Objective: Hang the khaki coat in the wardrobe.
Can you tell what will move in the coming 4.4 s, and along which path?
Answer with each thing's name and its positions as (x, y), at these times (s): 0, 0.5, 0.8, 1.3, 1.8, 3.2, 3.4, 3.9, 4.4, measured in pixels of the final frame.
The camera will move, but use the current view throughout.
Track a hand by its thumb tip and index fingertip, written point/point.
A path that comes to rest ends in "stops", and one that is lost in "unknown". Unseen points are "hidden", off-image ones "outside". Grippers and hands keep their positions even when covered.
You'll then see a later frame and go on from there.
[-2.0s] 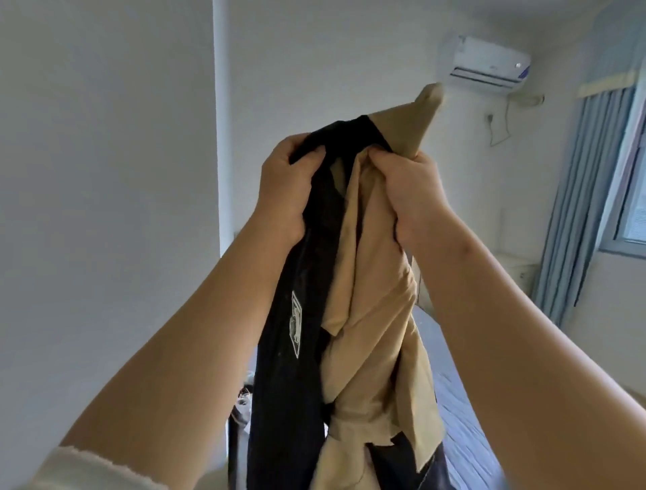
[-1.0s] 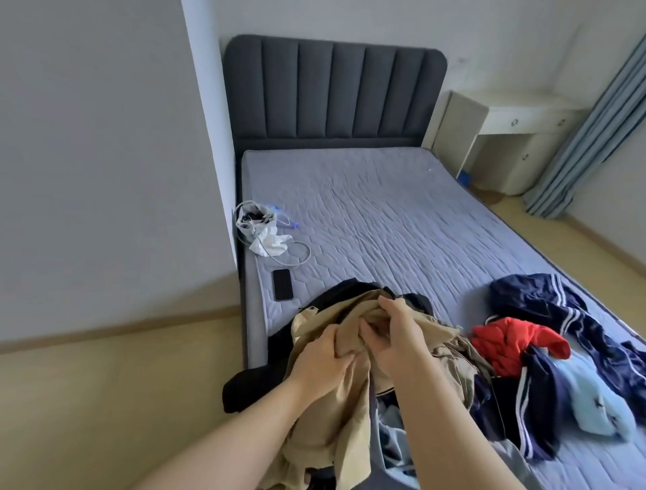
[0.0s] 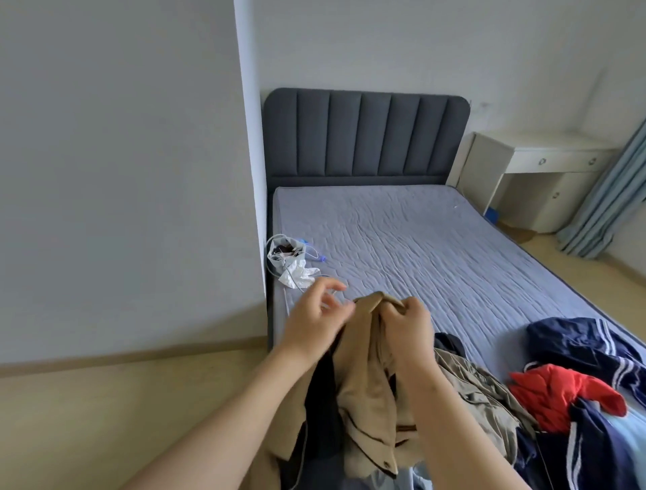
khaki and black coat: (348, 394) (368, 330) (415, 250) (387, 410) (366, 430) outside outside hidden hidden
left hand: (354, 303)/(346, 292) (353, 252)/(379, 214) (375, 125)/(407, 81) (349, 296)/(344, 317) (340, 321)/(318, 329) outside unknown
right hand: (385, 303)/(391, 313) (447, 185)/(455, 193) outside (406, 345)/(429, 347) (400, 352)/(394, 377) outside outside unknown

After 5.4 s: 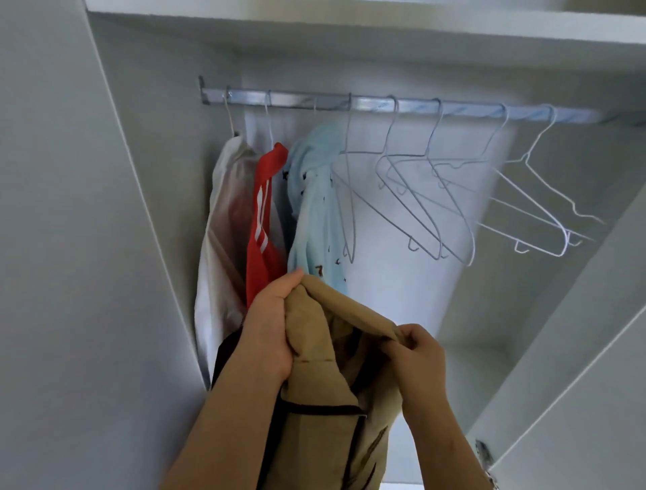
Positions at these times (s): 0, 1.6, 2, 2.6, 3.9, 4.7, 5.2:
khaki and black coat: (323, 394) (293, 355) (316, 437) outside outside outside outside
white wire hanger: (347, 197) (347, 221) (367, 280) outside outside outside outside
left hand: (305, 271)/(316, 274) (277, 256)/(286, 258) (304, 273)/(318, 291) (434, 390)/(444, 408) (386, 362)/(384, 385) (515, 407)/(525, 422) outside/(563, 483)
right hand: (383, 340)/(382, 337) (360, 263)/(351, 271) (406, 360)/(427, 398) outside outside (623, 481)/outside outside

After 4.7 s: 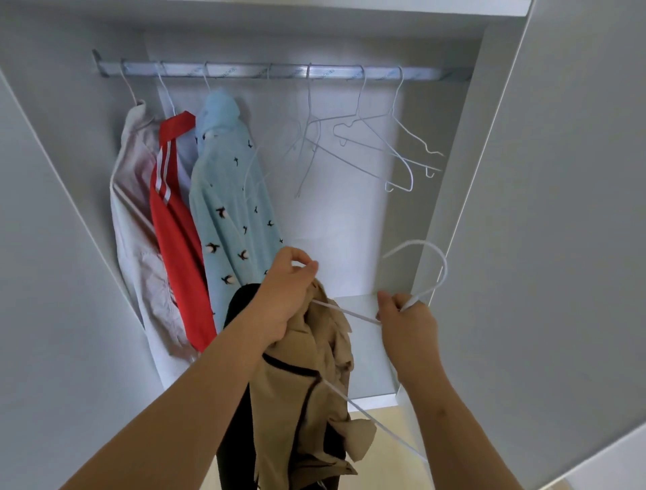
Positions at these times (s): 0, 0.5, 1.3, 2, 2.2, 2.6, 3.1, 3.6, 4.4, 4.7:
khaki and black coat: (293, 389) (305, 378) (286, 364) (257, 363) (259, 362) (270, 369) (275, 386) (299, 367) (292, 374) (309, 386)
white wire hanger: (378, 354) (360, 352) (354, 271) (326, 285) (318, 280) (275, 299) (294, 301) (320, 268) (295, 275) (296, 297)
left hand: (315, 257)/(316, 261) (335, 314)/(337, 291) (300, 244)/(296, 234) (265, 244)/(272, 229) (260, 238)/(267, 220) (222, 268)/(214, 262) (246, 276)/(233, 278) (271, 269)/(266, 259) (275, 281)/(270, 252) (267, 293)/(271, 286)
right hand: (381, 290)/(378, 318) (382, 310)/(381, 302) (416, 336)/(416, 332) (325, 354)/(320, 337) (335, 380)/(335, 373) (386, 333)/(381, 346) (383, 283)/(382, 308) (394, 270)/(383, 278) (351, 287)/(365, 309) (354, 297)/(374, 320)

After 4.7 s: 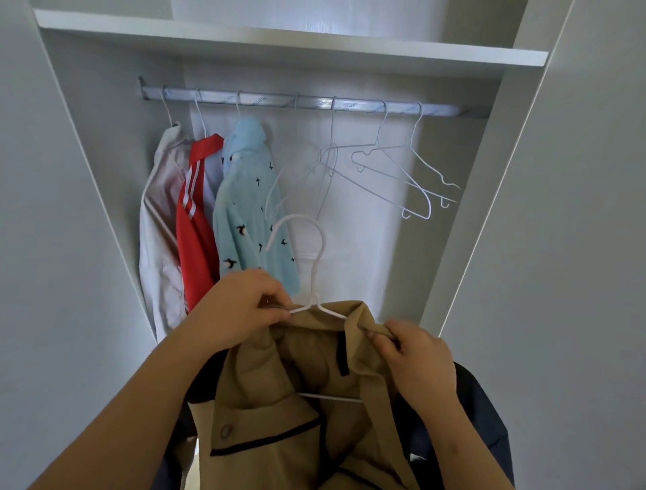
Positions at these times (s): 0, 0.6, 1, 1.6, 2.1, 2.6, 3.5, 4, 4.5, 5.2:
khaki and black coat: (323, 409) (329, 410) (330, 408) (340, 401) (356, 386) (320, 318) (291, 256) (279, 258) (252, 207) (255, 145)
white wire hanger: (315, 318) (340, 307) (352, 300) (375, 312) (379, 308) (340, 263) (319, 239) (295, 205) (277, 176) (291, 103)
left hand: (287, 312)/(292, 306) (290, 285)/(291, 281) (317, 296)/(303, 312) (312, 296)/(305, 291) (290, 301)/(296, 300) (256, 243)/(262, 239) (264, 209)/(277, 204) (248, 181)/(254, 181) (242, 177)/(248, 171) (248, 148)/(252, 145)
right hand: (371, 322)/(390, 347) (391, 322)/(402, 345) (371, 314)/(384, 335) (396, 320)/(408, 350) (393, 338)/(388, 352) (343, 289)/(337, 296) (326, 259)/(319, 263) (295, 226)/(293, 231) (280, 199)/(280, 194) (284, 136)/(286, 127)

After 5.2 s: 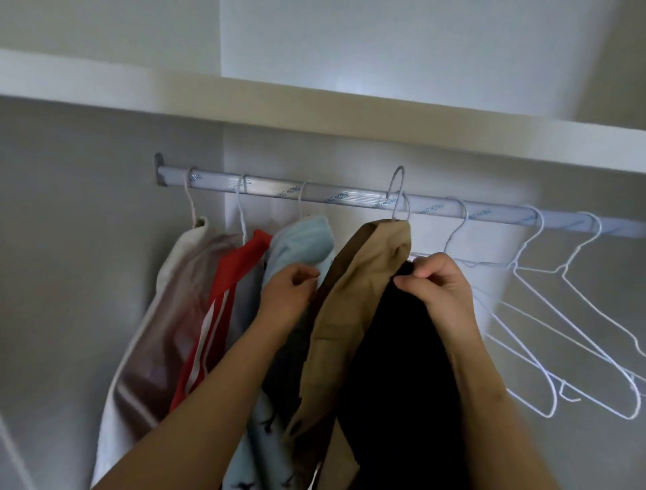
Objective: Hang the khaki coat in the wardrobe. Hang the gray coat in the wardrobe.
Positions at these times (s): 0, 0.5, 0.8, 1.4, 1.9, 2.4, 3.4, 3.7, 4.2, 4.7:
khaki and black coat: (373, 364) (353, 358) (346, 354) (342, 359) (331, 388) outside hidden hidden hidden hidden
white wire hanger: (395, 212) (368, 236) (368, 236) (368, 236) (368, 236) (368, 236) hidden hidden hidden hidden
left hand: (311, 274)/(319, 273) (288, 277)/(295, 267) (301, 313)/(289, 277) (284, 316)/(273, 275) (289, 353)/(280, 318) outside unknown
right hand: (391, 281)/(413, 280) (366, 301)/(365, 288) (363, 338)/(360, 316) (362, 334)/(366, 299) (346, 385)/(358, 361) outside unknown

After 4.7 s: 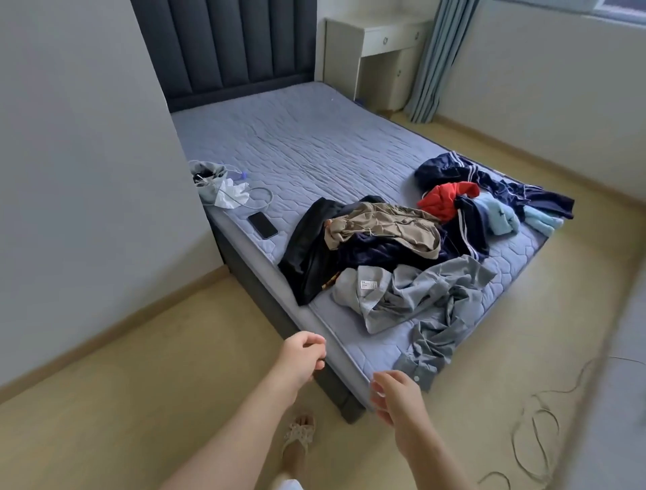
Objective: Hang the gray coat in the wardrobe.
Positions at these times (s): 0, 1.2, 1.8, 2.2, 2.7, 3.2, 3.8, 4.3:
gray coat: (424, 298) (424, 298) (430, 300) (424, 286) (389, 226) (390, 209) (388, 136) (367, 239)
left hand: (317, 347)/(326, 343) (375, 290)/(372, 288) (380, 298)/(383, 301) (375, 240)/(378, 240) (346, 168)/(345, 159) (377, 149)/(377, 136) outside (326, 196)/(334, 191)
right hand: (373, 383)/(374, 385) (430, 280)/(433, 277) (430, 310)/(428, 306) (419, 261)/(409, 257) (395, 167)/(405, 172) (384, 104)/(385, 103) outside (394, 142)/(399, 139)

